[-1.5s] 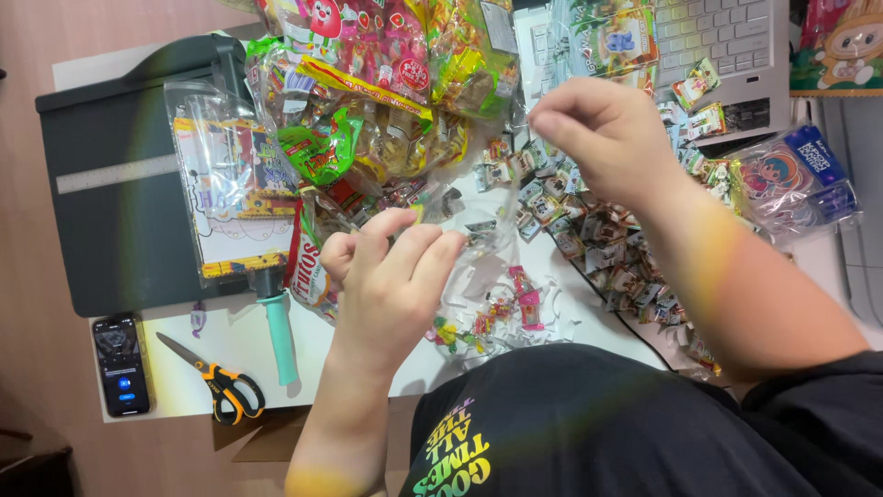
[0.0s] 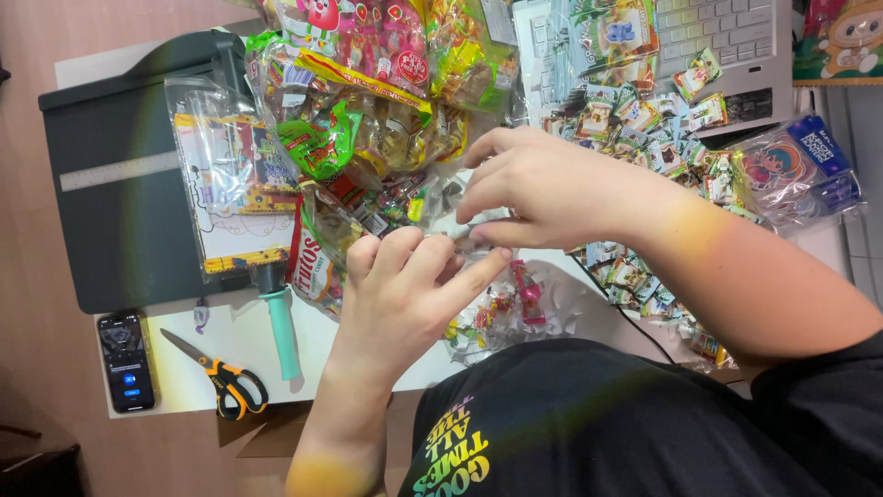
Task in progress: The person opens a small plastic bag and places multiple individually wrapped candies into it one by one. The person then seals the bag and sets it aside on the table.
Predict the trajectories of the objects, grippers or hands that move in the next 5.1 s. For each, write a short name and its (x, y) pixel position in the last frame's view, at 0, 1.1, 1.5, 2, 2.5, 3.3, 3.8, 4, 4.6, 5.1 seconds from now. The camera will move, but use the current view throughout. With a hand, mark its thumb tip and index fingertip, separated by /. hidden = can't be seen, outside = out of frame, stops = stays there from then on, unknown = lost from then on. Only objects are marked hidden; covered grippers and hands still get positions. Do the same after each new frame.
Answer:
small clear plastic bag: (462, 221) (468, 220) (478, 237) (465, 234) (466, 233) (459, 238) (455, 239) (462, 253) (450, 250) (482, 248)
bunch of wrapped candies: hidden hidden hidden hidden hidden (592, 123) (542, 115) (445, 185) hidden hidden
left hand: (452, 248)/(500, 256) (486, 263)/(493, 248) (470, 264)/(514, 252) (468, 269)/(504, 246) (458, 256)/(494, 254) (452, 282)/(473, 280) (438, 270)/(463, 270) (447, 270)/(474, 269) (452, 277)/(472, 274) (445, 276)/(440, 291)
right hand: (478, 238)/(471, 229) (513, 216)/(521, 210) (501, 167)/(510, 155) (527, 167)/(528, 160) (485, 131)/(445, 158) (575, 130)/(608, 86) (535, 133)/(554, 102) (452, 199)/(466, 156) (454, 259)/(464, 245) (527, 230)/(563, 218)

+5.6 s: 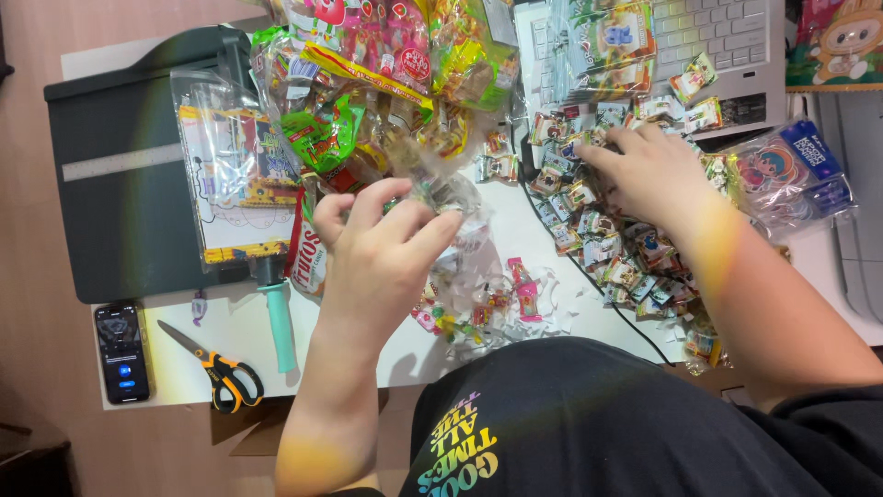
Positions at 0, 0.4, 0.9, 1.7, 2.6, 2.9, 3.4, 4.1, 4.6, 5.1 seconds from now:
small clear plastic bag: (441, 200) (478, 225) (452, 255) (460, 224) (480, 201) (477, 193) (478, 209) (477, 237) (477, 245) (486, 240)
small wrapped candy: (593, 141) (603, 142) (444, 221) hidden hidden hidden hidden hidden hidden hidden
left hand: (422, 217)/(451, 224) (472, 268)/(503, 263) (458, 273)/(462, 293) (445, 262)/(450, 253) (456, 206)/(450, 198) (455, 220)/(426, 174) (440, 217)/(443, 196) (480, 272)/(502, 277) (510, 284)/(500, 296) (475, 281)/(477, 300)
right hand: (615, 200)/(579, 145) (589, 161)/(587, 127) (463, 239)/(422, 231) (498, 253)/(502, 224) (503, 230)/(503, 166) (538, 203)/(525, 164) (582, 164)/(579, 131) (519, 183)/(519, 179) (527, 243)/(503, 260) (575, 200)/(572, 193)

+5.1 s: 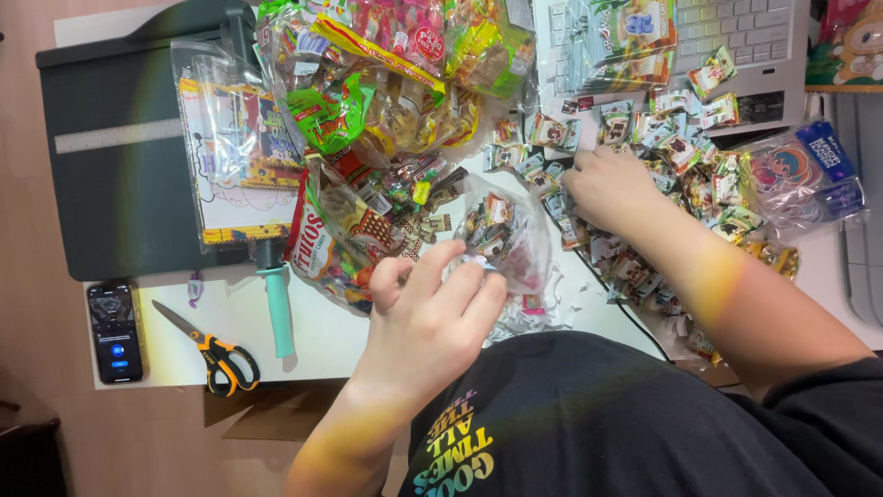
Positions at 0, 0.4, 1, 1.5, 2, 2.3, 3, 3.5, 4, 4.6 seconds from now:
left hand: (486, 274)/(488, 293) (482, 269)/(490, 294) (479, 276)/(486, 296) (490, 267)/(484, 284) (478, 275)/(483, 294) (483, 272)/(487, 287) (478, 274)/(483, 293) (474, 274)/(481, 290) (461, 272)/(474, 284) (468, 276)/(480, 287)
right hand: (583, 195)/(581, 187) (548, 206)/(539, 183) (543, 195)/(530, 162) (496, 232)/(476, 187) (547, 138)/(537, 103) (556, 152)/(553, 134) (516, 221)/(491, 167) (489, 174)/(492, 161) (528, 224)/(486, 211) (567, 199)/(574, 185)

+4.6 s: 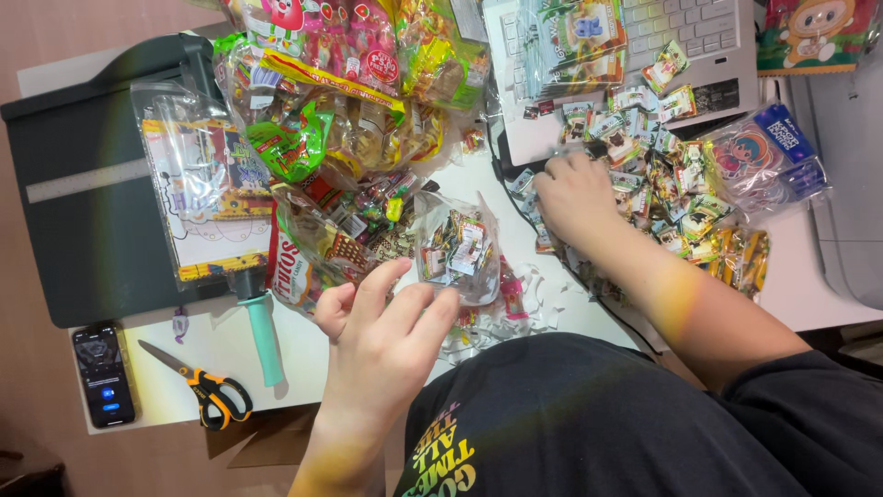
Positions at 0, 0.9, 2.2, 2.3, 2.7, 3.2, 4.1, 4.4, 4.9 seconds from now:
small clear plastic bag: (457, 248) (462, 254) (509, 291) (521, 294) (513, 274) (449, 205) (453, 188) (462, 188) (457, 178)
small wrapped candy: hidden hidden hidden hidden hidden (559, 174) (557, 168) (517, 127) hidden
left hand: (433, 291)/(447, 301) (436, 296)/(449, 307) (460, 295)/(456, 293) (517, 353)/(493, 299) (544, 319)/(544, 323) (482, 247)/(409, 198) (426, 204)/(418, 157) (484, 231)/(418, 161) (477, 236)/(401, 179)
right hand: (541, 200)/(546, 185) (535, 238)/(533, 207) (561, 218)/(557, 205) (556, 207)/(558, 201) (561, 203)/(558, 187) (566, 192)/(533, 158) (563, 176)/(546, 148) (531, 119)/(545, 105) (560, 158)/(558, 147)

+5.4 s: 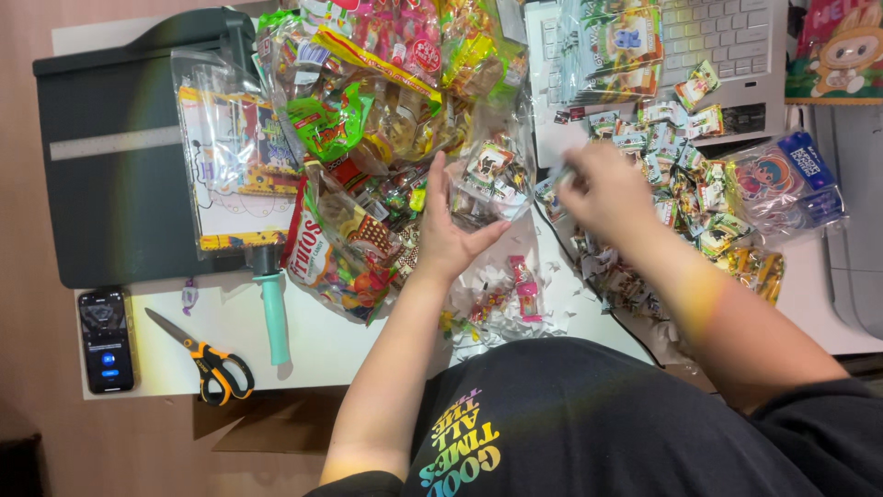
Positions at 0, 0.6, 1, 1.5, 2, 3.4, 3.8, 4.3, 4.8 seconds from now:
small clear plastic bag: (491, 177) (500, 180) (499, 180) (510, 181) (523, 187) (522, 184) (528, 187) (535, 199) (517, 191)
left hand: (509, 225)/(436, 151) (516, 233)/(437, 169) (510, 221)/(460, 156) (511, 217)/(507, 214) (523, 219)/(515, 230) (520, 218)/(521, 234) (531, 224)/(532, 240) (534, 228)/(540, 245) (535, 233)/(475, 171)
right hand: (562, 186)/(566, 156) (588, 119)/(584, 113) (543, 191)/(547, 185) (565, 180)/(565, 139) (534, 170)/(546, 122) (573, 161)/(600, 140) (572, 137)/(584, 117) (553, 165)/(542, 154) (541, 235)/(551, 176)

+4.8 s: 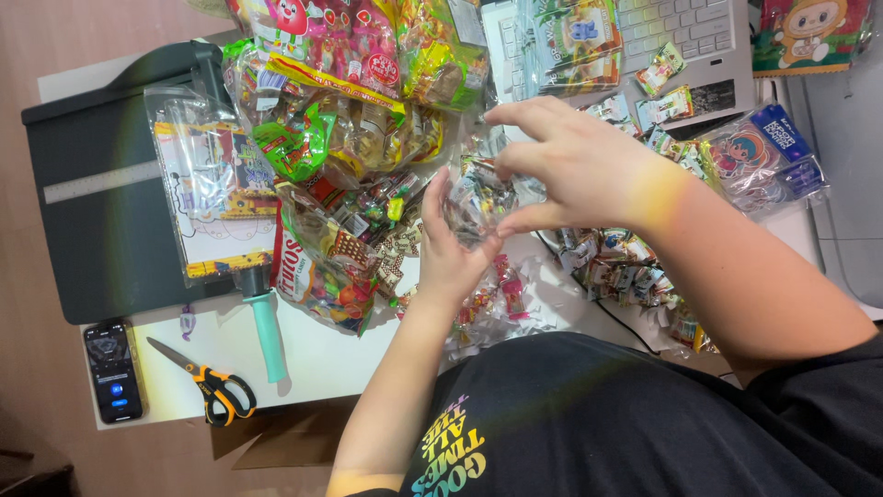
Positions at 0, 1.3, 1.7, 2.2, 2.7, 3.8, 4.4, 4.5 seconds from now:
small clear plastic bag: (479, 193) (458, 171) (467, 174) (461, 182) (465, 176) (474, 214) (496, 204) (497, 203)
left hand: (504, 232)/(437, 177) (459, 205)/(419, 143) (491, 226)/(428, 146) (489, 223)/(432, 154) (424, 190)/(440, 160) (481, 242)/(499, 253) (489, 244)/(482, 261) (491, 243)/(482, 259)
right hand: (503, 234)/(508, 176) (588, 183)/(588, 170) (530, 119)/(538, 76) (460, 206)/(456, 194) (564, 127)/(561, 119) (494, 211)/(496, 216) (569, 135)/(585, 126) (566, 168)/(589, 130)

